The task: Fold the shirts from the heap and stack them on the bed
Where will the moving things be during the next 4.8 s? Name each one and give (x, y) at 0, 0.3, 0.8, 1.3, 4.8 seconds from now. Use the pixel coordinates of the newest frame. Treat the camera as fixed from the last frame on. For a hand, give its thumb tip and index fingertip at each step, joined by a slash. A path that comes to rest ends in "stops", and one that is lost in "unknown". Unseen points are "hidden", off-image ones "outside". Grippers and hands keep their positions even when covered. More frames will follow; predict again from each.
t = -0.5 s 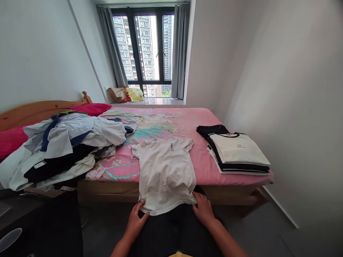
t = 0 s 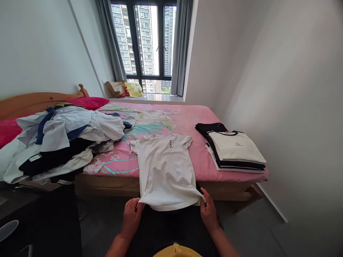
left hand: (142, 202)/(142, 201) (141, 208)/(144, 199) (124, 195)/(122, 191) (118, 184)/(125, 183) unknown
right hand: (200, 199)/(200, 190) (208, 196)/(207, 193) (211, 198)/(208, 191) (214, 183)/(213, 179) unknown

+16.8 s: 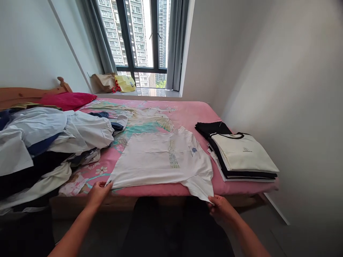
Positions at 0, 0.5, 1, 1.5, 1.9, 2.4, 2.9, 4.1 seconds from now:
left hand: (113, 181)/(108, 183) (186, 194)/(187, 183) (189, 189)/(190, 192) (160, 186)/(162, 185) (160, 186)/(162, 185) (150, 160)/(150, 157) (148, 161)/(147, 154) (141, 134)/(137, 133)
right hand: (208, 196)/(211, 200) (212, 185)/(211, 189) (212, 193)/(214, 201) (186, 180)/(184, 182) (163, 174)/(160, 169) (197, 151)/(197, 148) (199, 141)/(199, 141) (173, 140)/(175, 136)

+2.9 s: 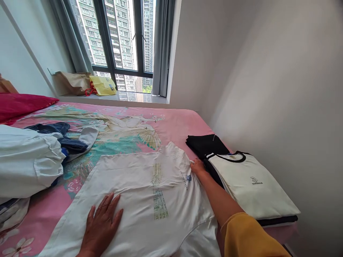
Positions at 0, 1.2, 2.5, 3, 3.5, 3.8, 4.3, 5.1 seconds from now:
white printed T-shirt: (139, 201) (144, 191) (150, 172) (152, 178) (152, 178) (153, 177) (154, 177) (157, 174)
left hand: (119, 210)/(119, 195) (115, 158)/(110, 155) (166, 146)/(163, 149) (163, 150)/(165, 150) (163, 152)/(164, 152) (165, 151)/(166, 151) (163, 147)/(162, 144) (172, 145)/(173, 145)
right hand: (193, 164)/(193, 163) (160, 165)/(162, 158) (177, 153)/(175, 151) (183, 151)/(185, 150) (182, 153)/(182, 153) (185, 151)/(184, 153) (182, 152)/(181, 151) (179, 152)/(177, 153)

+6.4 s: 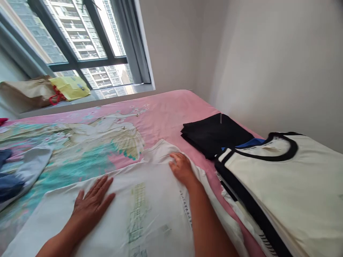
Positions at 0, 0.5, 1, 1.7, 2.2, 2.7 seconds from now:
white printed T-shirt: (119, 221) (124, 240) (123, 246) (127, 253) stops
left hand: (113, 193)/(115, 179) (61, 196)/(66, 189) (37, 202)/(41, 199) (54, 219)/(57, 204) unknown
right hand: (171, 162)/(168, 156) (171, 165)/(171, 161) (171, 165)/(171, 161) (117, 200)/(118, 188) (132, 185)/(136, 169) (104, 209)/(106, 191)

